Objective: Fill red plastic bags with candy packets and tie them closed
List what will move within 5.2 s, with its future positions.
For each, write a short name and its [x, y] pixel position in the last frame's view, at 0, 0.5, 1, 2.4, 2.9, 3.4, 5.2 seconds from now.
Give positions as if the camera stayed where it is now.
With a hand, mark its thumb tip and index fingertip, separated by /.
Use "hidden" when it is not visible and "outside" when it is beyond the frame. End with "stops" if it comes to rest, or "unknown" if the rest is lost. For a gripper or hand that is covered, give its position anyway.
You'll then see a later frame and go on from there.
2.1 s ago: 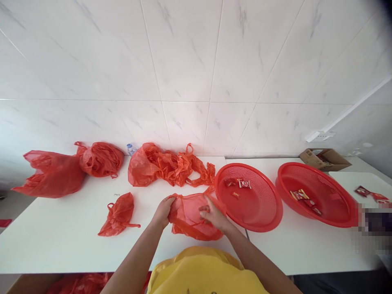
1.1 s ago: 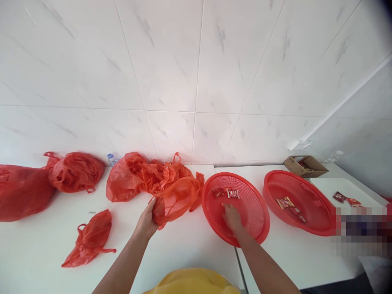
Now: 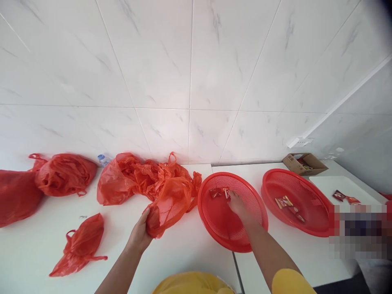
red plastic bag: [170, 206] [170, 206] [169, 208] [167, 210] [168, 210] [167, 209] [162, 218]
red and white candy packet: [227, 194] [221, 197] [215, 201] [162, 211] [162, 211] [158, 214] [155, 219]
dark red candy packet: [215, 194] [215, 194] [215, 200] [171, 200] [171, 200] [169, 202] [163, 207]
small red-orange candy packet: [225, 189] [225, 189] [225, 189] [225, 189] [222, 195] [216, 204] hidden
left hand: [152, 209]/[155, 207] [152, 210]/[155, 208] [151, 211]/[155, 210] [153, 215]/[156, 213] [153, 215]/[157, 211] [150, 215]/[155, 212] [147, 225]/[152, 221]

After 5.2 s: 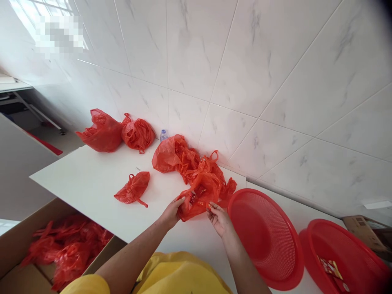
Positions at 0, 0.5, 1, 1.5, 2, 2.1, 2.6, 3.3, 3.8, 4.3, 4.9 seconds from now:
red plastic bag: [199, 199] [199, 199] [200, 198] [199, 199] [200, 199] [198, 202] [211, 202] [218, 208] [208, 211] [204, 210] [199, 203]
small red-orange candy packet: hidden [211, 206] [202, 203] [200, 203] hidden hidden hidden hidden hidden hidden hidden
left hand: [187, 198]/[190, 197] [187, 198]/[189, 198] [187, 198]/[190, 197] [184, 197]/[187, 196] [183, 181]/[182, 174] [182, 181]/[183, 175] [197, 177]/[196, 170] [202, 192]/[202, 191] [197, 190]/[198, 191] [193, 194]/[193, 194] [170, 198]/[172, 199]

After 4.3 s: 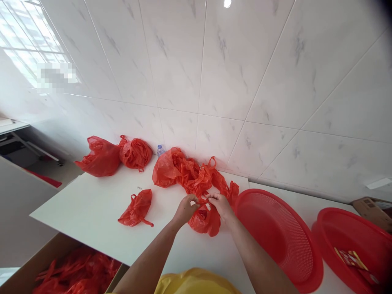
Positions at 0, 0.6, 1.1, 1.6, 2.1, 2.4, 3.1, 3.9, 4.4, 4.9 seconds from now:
red plastic bag: [205, 218] [201, 214] [195, 220] [175, 215] [152, 210] stops
red plastic bag: [232, 192] [232, 192] [232, 192] [232, 192] [232, 192] [228, 194] [221, 227] [209, 218] [201, 207] [206, 218]
left hand: [197, 205]/[197, 204] [175, 213]/[177, 214] [202, 244]/[203, 214] unknown
right hand: [211, 199]/[207, 197] [224, 206]/[219, 203] [207, 241]/[202, 225] [216, 240]/[216, 226] [218, 228]/[218, 212] [222, 229]/[218, 219] [229, 232]/[228, 233] [204, 230]/[206, 231] [231, 220]/[230, 220] [225, 212]/[224, 213]

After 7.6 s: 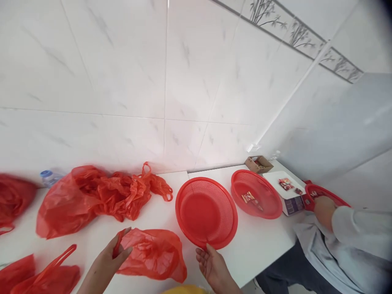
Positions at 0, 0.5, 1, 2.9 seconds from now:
red plastic bag: [152, 253] [154, 254] [155, 256] [146, 291]
round red plastic basket: [256, 194] [256, 194] hidden [156, 232]
yellow and red snack packet: [247, 197] [247, 197] hidden [163, 219]

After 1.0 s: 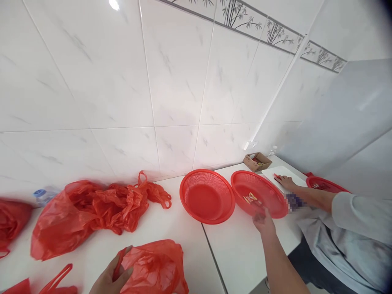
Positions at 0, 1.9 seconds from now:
red plastic bag: [153, 268] outside
left hand: [133, 262]/[129, 247] [110, 292]/[113, 289]

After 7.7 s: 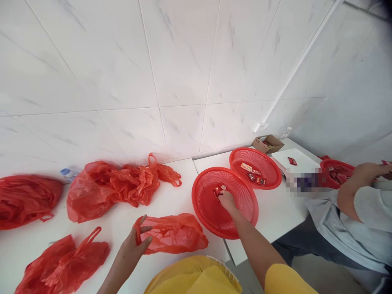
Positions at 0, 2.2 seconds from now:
yellow and red snack packet: [220, 191] [169, 230]
left hand: [149, 233]/[143, 216] [152, 234]/[152, 226]

